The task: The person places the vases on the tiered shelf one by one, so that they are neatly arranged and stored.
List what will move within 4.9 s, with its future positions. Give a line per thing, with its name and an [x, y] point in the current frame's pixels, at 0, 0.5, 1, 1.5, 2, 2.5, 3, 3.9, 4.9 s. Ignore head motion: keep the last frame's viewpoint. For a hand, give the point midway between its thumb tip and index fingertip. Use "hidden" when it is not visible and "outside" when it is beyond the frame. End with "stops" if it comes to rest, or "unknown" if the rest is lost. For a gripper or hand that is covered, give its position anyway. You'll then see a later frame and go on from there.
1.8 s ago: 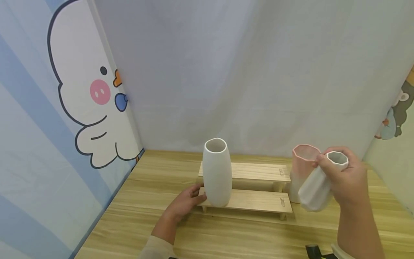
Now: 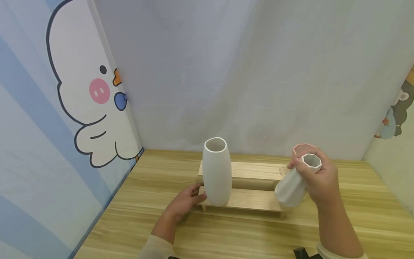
white ribbed tapered vase: [294, 183] [283, 184] [278, 185] [278, 182] stops
right hand: [287, 157] [276, 161] [269, 162] [269, 157] [265, 154] [265, 154] [265, 153] [268, 156] [271, 152]

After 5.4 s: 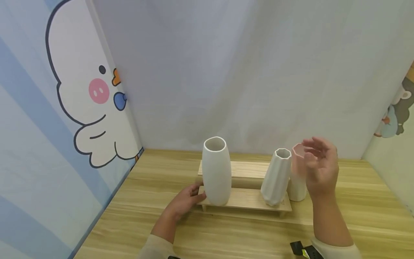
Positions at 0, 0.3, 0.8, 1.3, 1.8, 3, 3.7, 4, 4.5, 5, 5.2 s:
pink and white gradient vase: [298, 176] [298, 176] [298, 176] [298, 176] [301, 172] [300, 172] [306, 172] [309, 171] [312, 171] [315, 169] [316, 168]
right hand: [302, 145] [318, 139] [317, 140] [300, 145] [299, 146] [293, 148] [301, 147] [305, 146] [307, 144] [313, 143] [315, 142]

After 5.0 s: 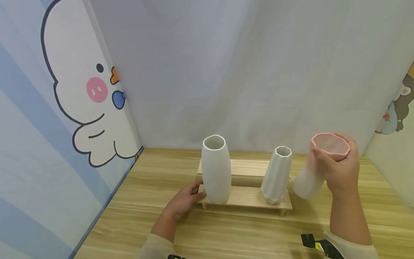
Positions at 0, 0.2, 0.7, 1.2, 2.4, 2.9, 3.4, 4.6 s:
pink and white gradient vase: [316, 167] [317, 166] [321, 165] [322, 163] [314, 153] [306, 145] [299, 142] [279, 140]
right hand: [313, 141] [316, 140] [322, 140] [328, 139] [320, 131] [306, 124] [295, 120] [275, 118]

